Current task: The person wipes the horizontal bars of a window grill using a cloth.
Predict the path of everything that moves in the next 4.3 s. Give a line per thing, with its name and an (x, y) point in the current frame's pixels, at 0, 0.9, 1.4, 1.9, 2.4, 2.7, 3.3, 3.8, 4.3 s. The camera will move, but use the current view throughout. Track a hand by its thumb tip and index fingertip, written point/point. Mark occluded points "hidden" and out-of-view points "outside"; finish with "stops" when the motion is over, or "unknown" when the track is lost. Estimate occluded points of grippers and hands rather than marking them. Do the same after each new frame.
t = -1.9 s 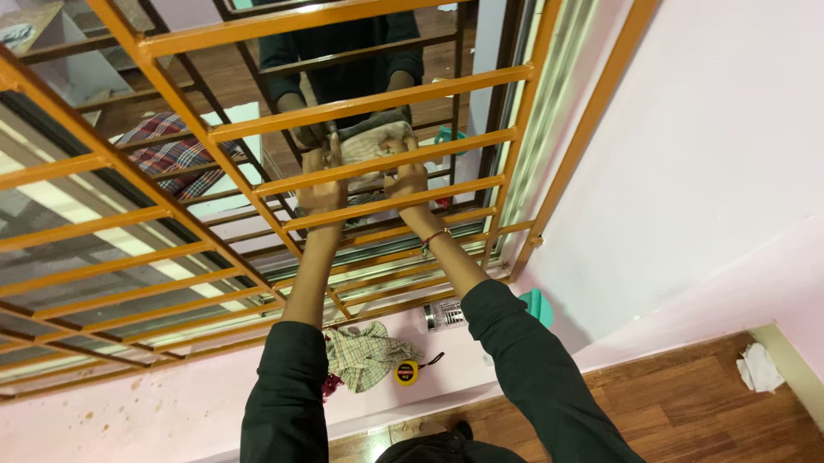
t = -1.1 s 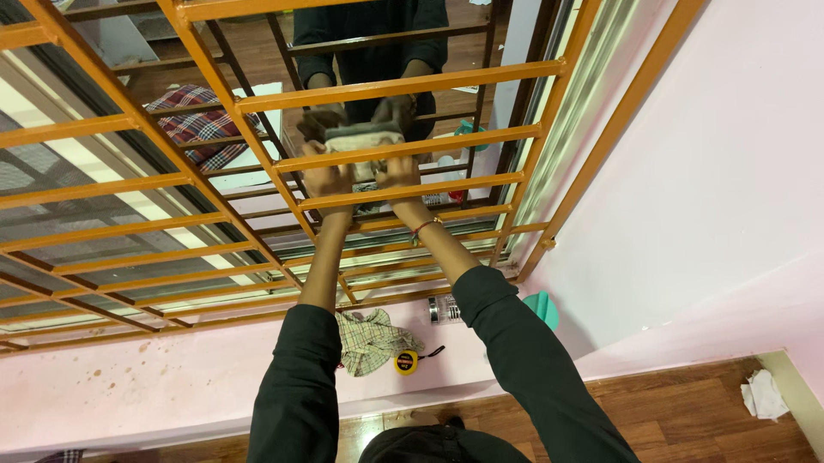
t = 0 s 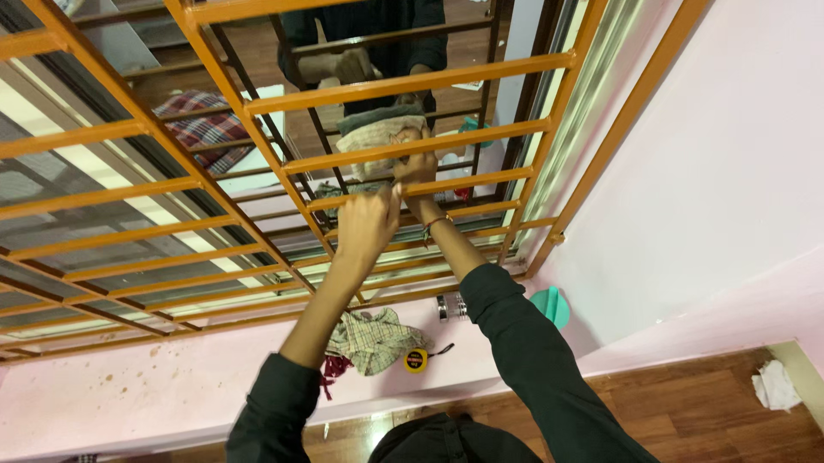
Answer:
cream checked wiping cloth: (377, 141) (382, 136) (389, 137) (380, 139) (387, 133) (388, 153) (414, 127) (441, 121) (466, 120)
left hand: (400, 192)/(388, 202) (355, 130)/(348, 149) (357, 130)/(349, 150) (354, 133)/(347, 155) (357, 134)/(353, 137) (360, 158)/(355, 164) (394, 138)/(382, 140) (417, 118)/(403, 121) (439, 114)/(429, 120)
right hand: (399, 158)/(403, 140) (402, 209)/(406, 175) (415, 193)/(425, 183) (403, 142)/(432, 162) (428, 129)/(430, 131) (422, 148)/(438, 152) (441, 132)/(451, 130) (470, 110)/(477, 109) (489, 118)/(489, 122)

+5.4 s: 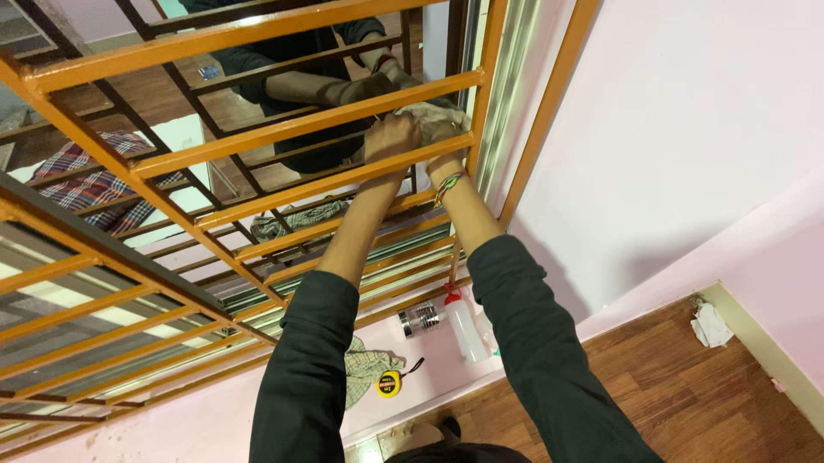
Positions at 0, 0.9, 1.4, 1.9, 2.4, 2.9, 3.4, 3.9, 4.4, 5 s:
cream checked wiping cloth: (431, 121) (339, 159) (343, 189) (249, 288) (87, 319) (119, 278) (98, 222) (88, 210) (159, 236) (104, 220)
left hand: (416, 128)/(404, 130) (308, 165)/(303, 170) (319, 221)/(312, 209) (204, 318)/(198, 304) (41, 350)/(41, 341) (131, 317)/(142, 321) (144, 272)/(115, 256) (90, 212)/(82, 209) (138, 239)/(135, 242) (83, 218)/(86, 221)
right hand: (446, 117)/(441, 122) (370, 147)/(381, 144) (379, 175)/(388, 169) (286, 255)/(294, 238) (139, 283)/(129, 271) (118, 244)/(74, 225) (107, 197)/(67, 174) (67, 209)/(106, 171) (200, 214)/(190, 209) (122, 209)/(126, 191)

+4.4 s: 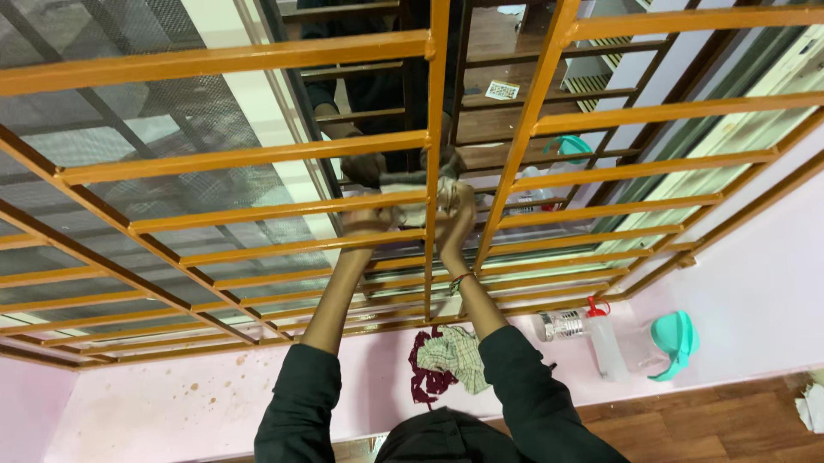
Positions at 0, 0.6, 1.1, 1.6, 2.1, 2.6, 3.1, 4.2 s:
cream checked wiping cloth: (412, 201) (393, 179) (367, 126) (367, 126) (355, 61) (391, 141) (374, 65) (391, 79)
left hand: (387, 199)/(380, 202) (376, 174)/(365, 177) (368, 159)/(345, 151) (383, 170)/(371, 145) (386, 138)/(370, 104) (402, 200)/(398, 168) (413, 258)/(415, 240) (381, 117)/(417, 67)
right hand: (466, 187)/(450, 180) (421, 172)/(426, 156) (421, 184)/(404, 173) (423, 205)/(410, 176) (407, 153)/(409, 131) (421, 190)/(426, 168) (406, 148)/(411, 125) (406, 105)/(415, 73)

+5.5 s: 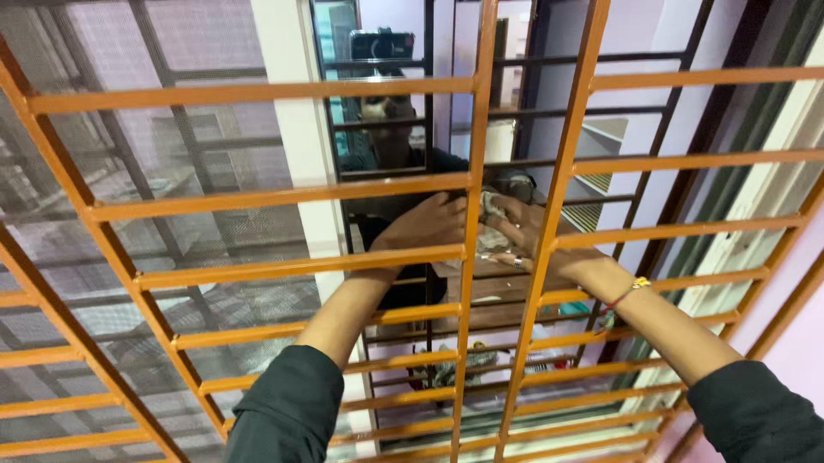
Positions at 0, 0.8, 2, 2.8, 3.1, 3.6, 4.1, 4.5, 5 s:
cream checked wiping cloth: (479, 225) (527, 211) (573, 222) (572, 231) (585, 207) (607, 222) (638, 211) (638, 211) (645, 205)
left hand: (460, 237)/(475, 223) (498, 239)/(524, 208) (556, 248)/(565, 236) (555, 246)/(576, 228) (555, 235)/(577, 219) (559, 237)/(582, 231) (465, 265)/(454, 260) (559, 310)/(529, 300) (640, 246)/(645, 218)
right hand: (497, 251)/(495, 213) (547, 208)/(546, 180) (584, 216)/(577, 208) (592, 222)/(589, 208) (593, 214)/(598, 202) (621, 211)/(626, 195) (659, 203)/(666, 189) (663, 206)/(668, 192) (666, 213)/(673, 199)

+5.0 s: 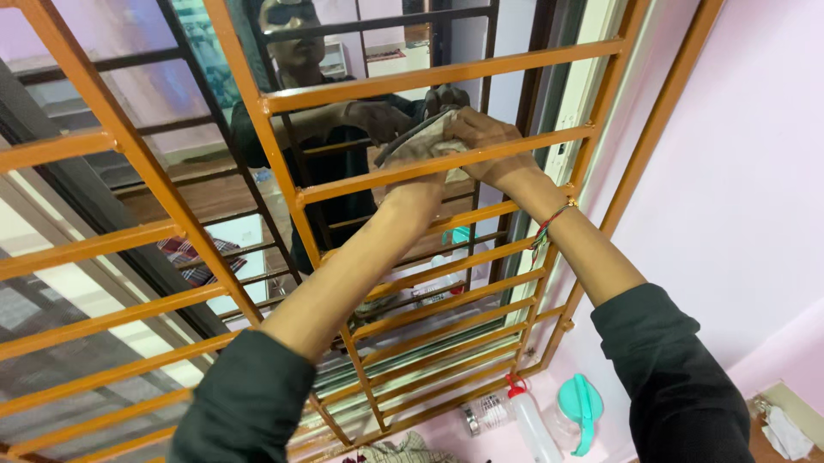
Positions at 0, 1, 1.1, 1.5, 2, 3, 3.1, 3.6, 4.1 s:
cream checked wiping cloth: (429, 144) (510, 107) (507, 108) (436, 125) (513, 108) (431, 149) (431, 147) (428, 146) (453, 168)
left hand: (434, 189)/(437, 157) (496, 150)/(500, 132) (489, 144)/(494, 132) (459, 136)/(466, 110) (509, 137)/(516, 124) (420, 174)/(426, 166) (420, 174)/(426, 165) (423, 178)/(426, 166) (466, 293)/(490, 274)
right hand: (444, 150)/(451, 134) (509, 119)/(525, 97) (503, 118)/(514, 96) (476, 131)/(472, 97) (522, 126)/(535, 109) (470, 247)/(472, 247) (468, 238)/(467, 212) (447, 197)/(434, 154) (472, 176)/(479, 152)

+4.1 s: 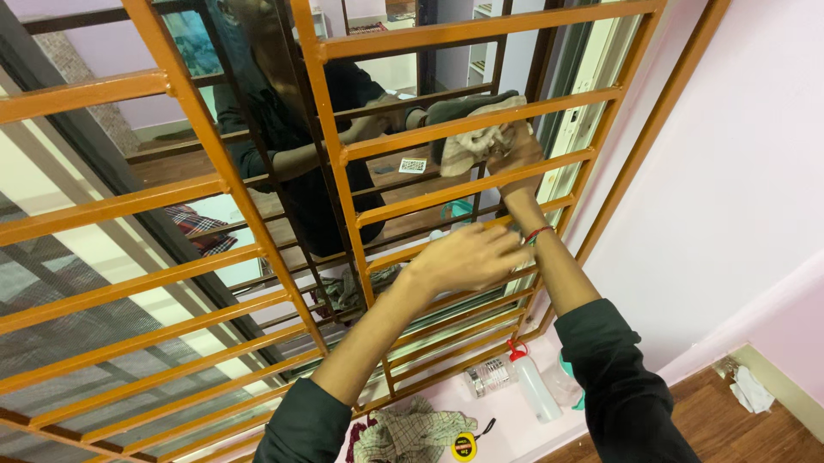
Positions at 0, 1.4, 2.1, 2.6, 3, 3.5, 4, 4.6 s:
cream checked wiping cloth: (478, 139) (475, 135) (496, 118) (533, 116) (525, 95) (541, 111) (510, 100) (512, 149)
left hand: (501, 257)/(525, 239) (471, 159)/(461, 142) (481, 145)/(482, 124) (498, 157)/(509, 126) (495, 136)/(496, 102) (486, 158)/(515, 124) (477, 142)/(487, 107) (484, 193)/(500, 161)
right hand: (495, 147)/(505, 123) (499, 147)/(495, 108) (503, 144)/(506, 105) (533, 120)/(552, 93) (513, 120)/(546, 80) (541, 117)/(568, 95) (502, 130)/(526, 84) (502, 158)/(518, 155)

